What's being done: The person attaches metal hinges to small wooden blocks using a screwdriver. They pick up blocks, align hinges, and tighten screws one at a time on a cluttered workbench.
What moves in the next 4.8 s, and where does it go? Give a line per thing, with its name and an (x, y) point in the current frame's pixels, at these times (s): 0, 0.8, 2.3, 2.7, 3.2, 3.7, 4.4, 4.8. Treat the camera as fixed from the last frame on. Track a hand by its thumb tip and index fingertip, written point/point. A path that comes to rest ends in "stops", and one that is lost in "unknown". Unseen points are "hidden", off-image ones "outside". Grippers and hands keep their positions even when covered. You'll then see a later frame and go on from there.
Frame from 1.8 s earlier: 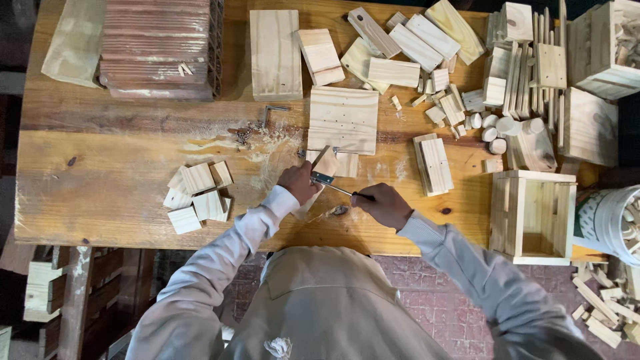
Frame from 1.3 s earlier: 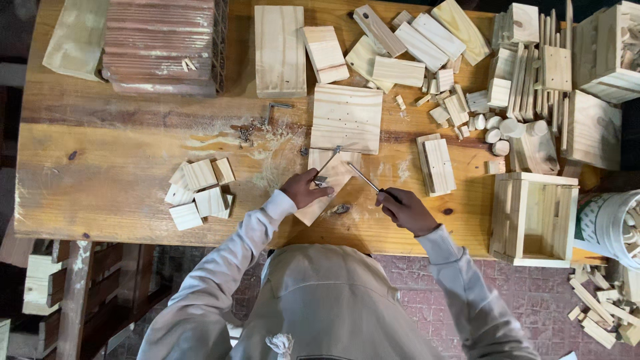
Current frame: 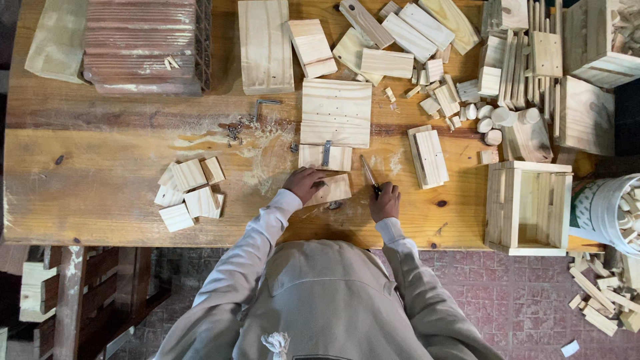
small pine block with drilled holes: (326, 190) (319, 194) (316, 182) stops
L-shaped metal hinge bracket: hidden (320, 193) (321, 181) stops
left hand: (323, 185)/(326, 177) (312, 205)/(309, 194) (315, 195)/(311, 185) (313, 195)/(310, 185) (242, 149)/(236, 139) (241, 146)/(239, 143) (243, 143)/(237, 143) (313, 185)/(317, 180)
right hand: (372, 194)/(382, 189) (321, 180)/(316, 175) (324, 172)/(321, 168) (326, 174)/(323, 164) (336, 185)/(341, 176) (337, 181)/(336, 179) (349, 183)/(345, 186) (342, 185)/(339, 188)

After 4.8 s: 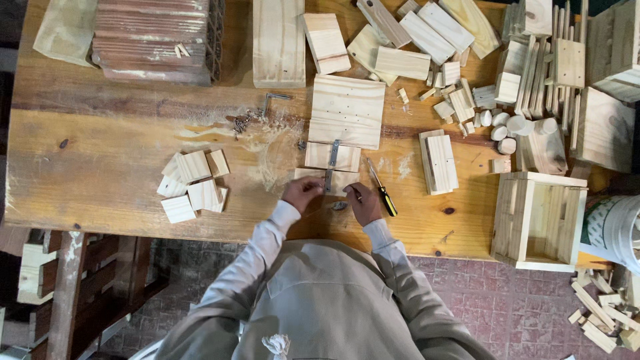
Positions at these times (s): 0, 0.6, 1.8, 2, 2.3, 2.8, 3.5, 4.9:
black and yellow screwdriver: (382, 189) (382, 189) (375, 186) (356, 189) (348, 189) (341, 185) hidden hidden
right hand: (348, 187)/(345, 189) (349, 191)/(346, 194) (381, 189)/(383, 182) (361, 191)/(361, 185) (354, 192)/(352, 187) (348, 189)/(339, 185) (352, 201)/(335, 184) (336, 188)/(329, 180)

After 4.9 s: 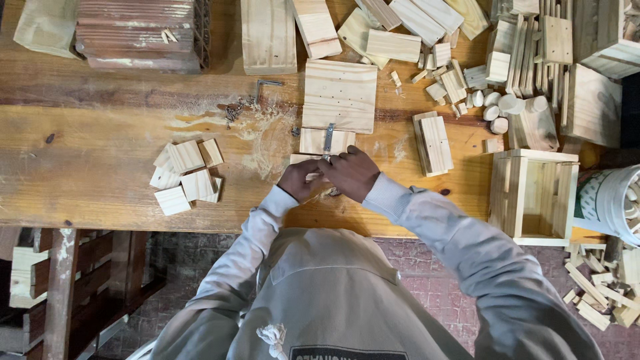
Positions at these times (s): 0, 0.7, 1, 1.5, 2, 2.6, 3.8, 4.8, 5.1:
black and yellow screwdriver: hidden hidden hidden hidden hidden hidden (351, 202) (340, 163) (340, 167)
small pine block with drilled holes: (316, 165) (311, 163) (314, 163) (313, 162) (311, 164) (310, 162) (328, 181) (304, 156) (304, 158)
L-shaped metal hinge bracket: (326, 159) (326, 159) (325, 159) (324, 157) hidden hidden (323, 179) (302, 159) (303, 160)
left hand: (323, 172)/(327, 167) (331, 173)/(325, 166) (324, 172)/(323, 168) (324, 171)/(319, 169) (321, 173)/(314, 178) (322, 178)/(316, 181) (324, 192)/(313, 172) (304, 157)/(290, 147) (304, 161)/(289, 148)
right hand: (333, 170)/(325, 162) (323, 173)/(333, 164) (325, 173)/(326, 165) (326, 173)/(324, 166) (313, 177)/(333, 179) (327, 173)/(331, 172) (354, 210)/(369, 213) (347, 167)/(349, 160) (344, 170)/(352, 174)

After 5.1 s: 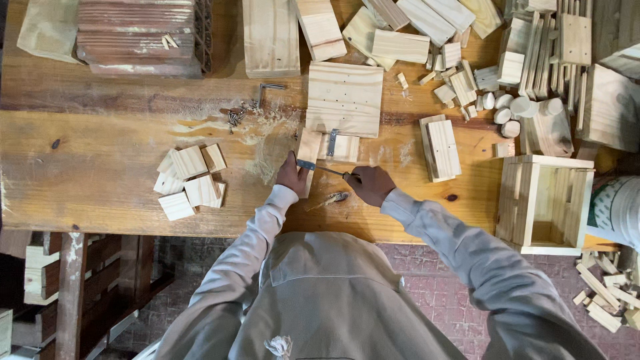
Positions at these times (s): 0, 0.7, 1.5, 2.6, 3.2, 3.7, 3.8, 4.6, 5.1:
right hand: (347, 177)/(355, 180) (354, 175)/(348, 170) (350, 179)/(352, 175) (336, 189)/(346, 188) (347, 181)/(352, 188) (345, 187)/(351, 182) (350, 182)/(348, 176) (348, 179)/(348, 177) (338, 180)/(342, 192)

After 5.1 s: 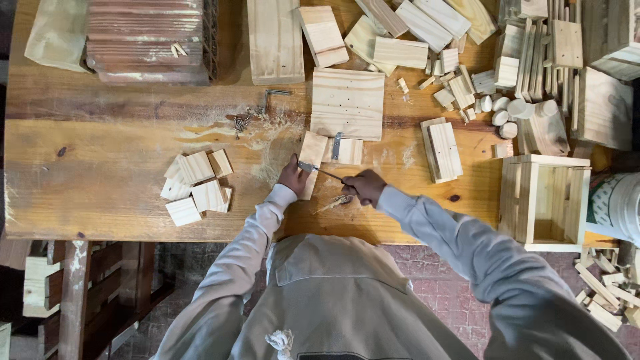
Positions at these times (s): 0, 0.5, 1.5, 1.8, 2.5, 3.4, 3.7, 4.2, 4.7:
black and yellow screwdriver: (341, 180) (338, 174) (341, 176) (342, 174) (336, 172) (339, 171) (341, 181) (339, 175) (348, 191)
right hand: (343, 181)/(346, 193) (349, 180)/(348, 176) (352, 184)/(349, 176) (341, 182)/(355, 193) (347, 177)/(343, 174) (349, 183)/(352, 180) (342, 177)/(346, 190) (338, 182)/(351, 189) (350, 192)/(351, 203)

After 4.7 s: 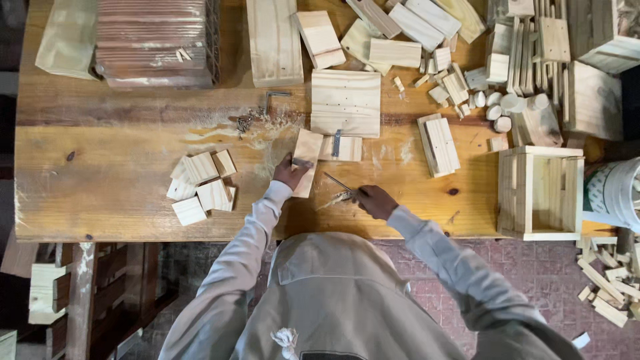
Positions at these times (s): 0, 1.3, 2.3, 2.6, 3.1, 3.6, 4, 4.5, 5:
small pine block with drilled holes: (305, 163) (392, 160) (398, 152) (389, 151) stops
L-shaped metal hinge bracket: (302, 163) (396, 155) (405, 147) (400, 147) (390, 147) stops
small pine block with drilled holes: (441, 145) (441, 145) (443, 141) (421, 153) (332, 172) (332, 176) stops
L-shaped metal hinge bracket: (270, 95) (270, 95) (270, 95) (270, 95) (270, 95) (270, 95) (268, 99) (308, 154) (336, 176)
left hand: (312, 164)/(293, 152) (372, 173)/(371, 149) (372, 165)/(375, 143) (354, 160)/(351, 152) (283, 173)/(287, 171) (271, 144)/(269, 144) (266, 114)/(255, 115) (291, 165)/(300, 170) (325, 187)/(318, 199)
right hand: (353, 190)/(354, 201) (412, 157)/(410, 157) (438, 161)/(461, 141) (425, 175)/(440, 148) (340, 188)/(337, 161) (328, 191)/(330, 172) (326, 203)/(330, 196) (331, 176)/(333, 168) (338, 170)/(339, 166)

